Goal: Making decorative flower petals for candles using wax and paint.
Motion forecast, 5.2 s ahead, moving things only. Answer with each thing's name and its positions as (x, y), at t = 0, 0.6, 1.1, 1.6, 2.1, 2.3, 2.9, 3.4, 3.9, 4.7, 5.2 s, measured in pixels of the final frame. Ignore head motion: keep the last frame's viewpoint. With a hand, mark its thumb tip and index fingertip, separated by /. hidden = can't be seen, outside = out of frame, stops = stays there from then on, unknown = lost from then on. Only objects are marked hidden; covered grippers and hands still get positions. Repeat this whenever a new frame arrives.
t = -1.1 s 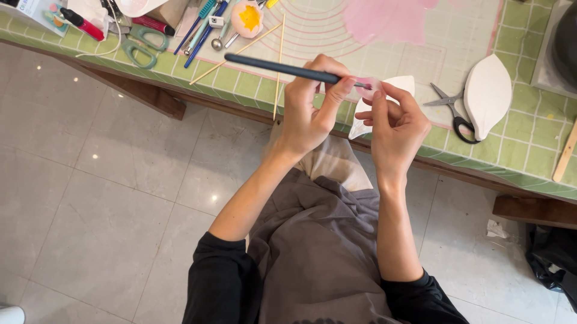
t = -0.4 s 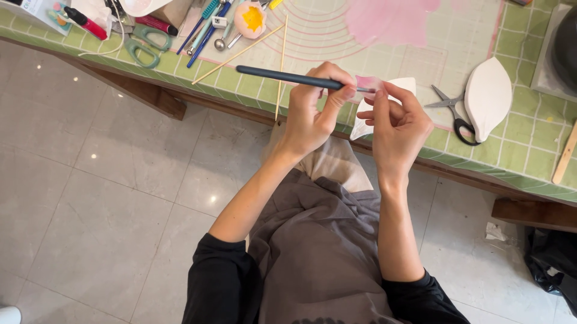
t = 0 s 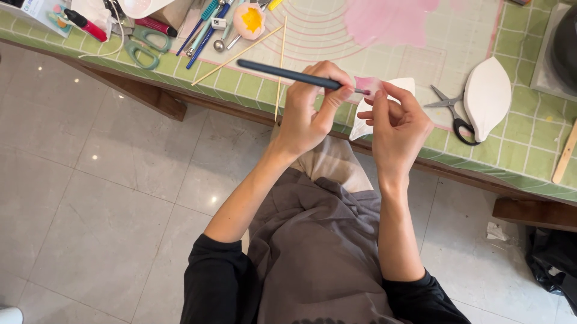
dark blue paintbrush: (304, 78) (311, 70) (311, 67) (325, 69) (323, 63) (279, 3) outside outside outside outside (335, 18)
pink wax petal: (367, 86) (367, 89) (368, 90) (368, 90) (371, 88) (390, 43) outside outside outside outside outside
left hand: (353, 87)/(346, 90) (353, 79)/(346, 81) (358, 80)/(351, 82) (364, 78)/(358, 80) (362, 67)/(359, 73) (326, 6)/(327, 16) outside outside outside outside (358, 0)/outside
right hand: (380, 92)/(379, 84) (379, 93)/(378, 85) (378, 94)/(377, 86) (379, 95)/(378, 85) (384, 92)/(383, 84) (401, 47)/(400, 42) outside (383, 0)/(382, 5) (384, 2)/(380, 5) (382, 5)/(379, 7) (381, 7)/(378, 9)

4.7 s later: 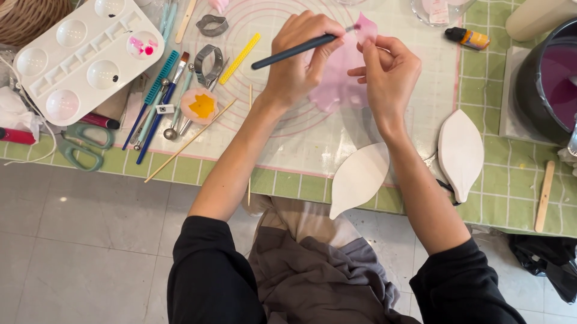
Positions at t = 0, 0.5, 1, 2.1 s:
dark blue paintbrush: (305, 47) (323, 69) (320, 66) (315, 54)
left hand: (343, 37)/(335, 40) (348, 49)/(343, 44) (347, 47)/(342, 47) (348, 41)/(343, 44)

